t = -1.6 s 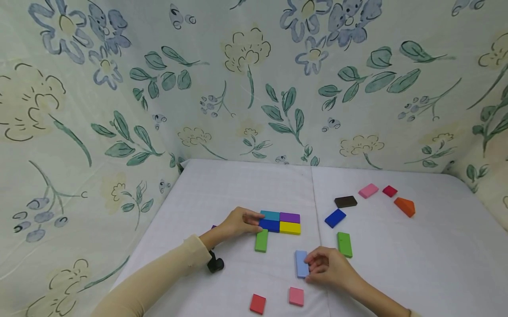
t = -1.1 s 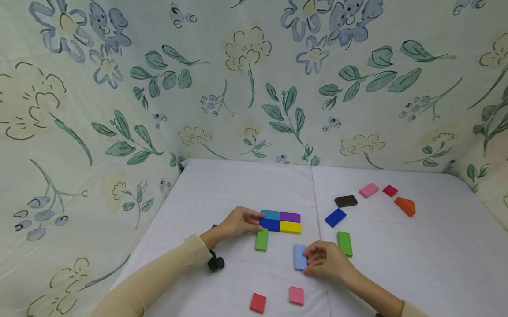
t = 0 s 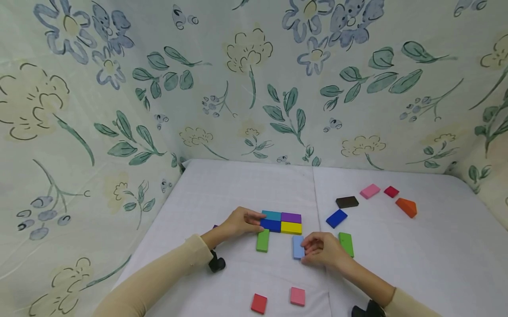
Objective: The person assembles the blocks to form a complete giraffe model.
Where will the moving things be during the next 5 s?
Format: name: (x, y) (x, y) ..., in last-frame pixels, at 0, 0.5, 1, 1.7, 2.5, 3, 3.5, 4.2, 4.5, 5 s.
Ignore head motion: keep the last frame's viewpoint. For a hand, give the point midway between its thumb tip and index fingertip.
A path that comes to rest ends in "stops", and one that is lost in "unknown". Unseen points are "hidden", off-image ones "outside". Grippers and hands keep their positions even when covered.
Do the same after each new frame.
left hand: (268, 224) (268, 224) (268, 224) (267, 224) (263, 262) (259, 292) (259, 304) (258, 306) (259, 303) (259, 300)
right hand: (306, 255) (305, 252) (305, 247) (301, 229) stops

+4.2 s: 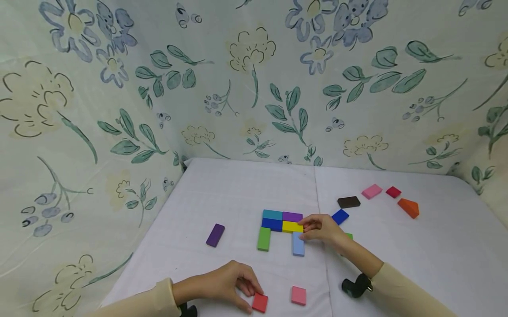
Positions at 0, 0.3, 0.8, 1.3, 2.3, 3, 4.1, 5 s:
red square block: (260, 303) (261, 302) (261, 298) (261, 299) (264, 261) (261, 257) stops
left hand: (260, 304) (261, 302) (261, 299) (262, 300) (266, 264) (262, 260) (262, 258) (269, 231)

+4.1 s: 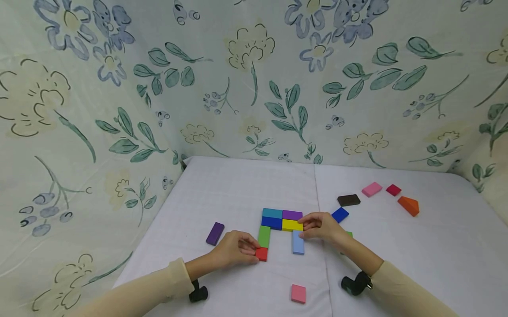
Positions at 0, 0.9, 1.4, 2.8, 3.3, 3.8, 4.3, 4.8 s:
left hand: (262, 256) (268, 229) stops
right hand: (304, 229) (304, 228) (304, 229) (308, 246) (310, 285) (307, 295) stops

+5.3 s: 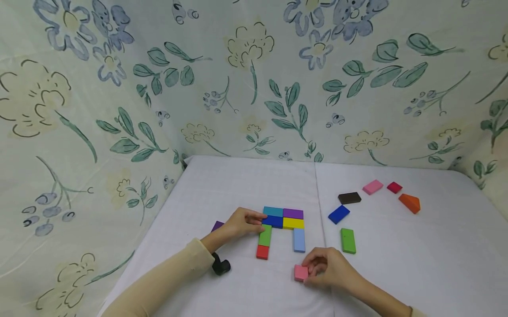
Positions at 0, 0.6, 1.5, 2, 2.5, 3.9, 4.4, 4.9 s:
pink square block: (301, 273) (300, 261) (299, 257) stops
right hand: (308, 276) (307, 264) (306, 261) (306, 259) (306, 260) (307, 259) (307, 253) (302, 226)

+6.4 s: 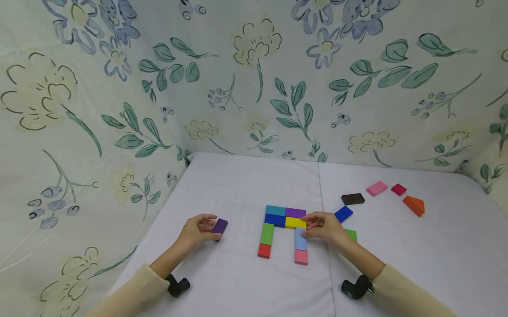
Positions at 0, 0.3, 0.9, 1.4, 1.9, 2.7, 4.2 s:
dark purple rectangular block: (219, 229) (219, 229) (220, 229) (226, 227) (235, 223) (251, 219) (255, 215)
left hand: (222, 228) (222, 231) (222, 233) (227, 231) (237, 227) (253, 222) (257, 218)

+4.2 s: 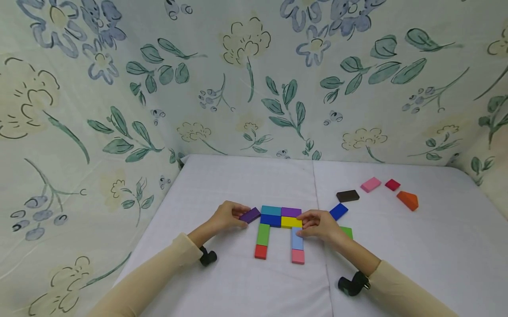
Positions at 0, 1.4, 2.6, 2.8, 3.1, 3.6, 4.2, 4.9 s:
left hand: (253, 218) (266, 213) (270, 219) (270, 220) stops
right hand: (301, 227) (302, 226) (332, 203) (342, 202) (347, 205) (346, 207) stops

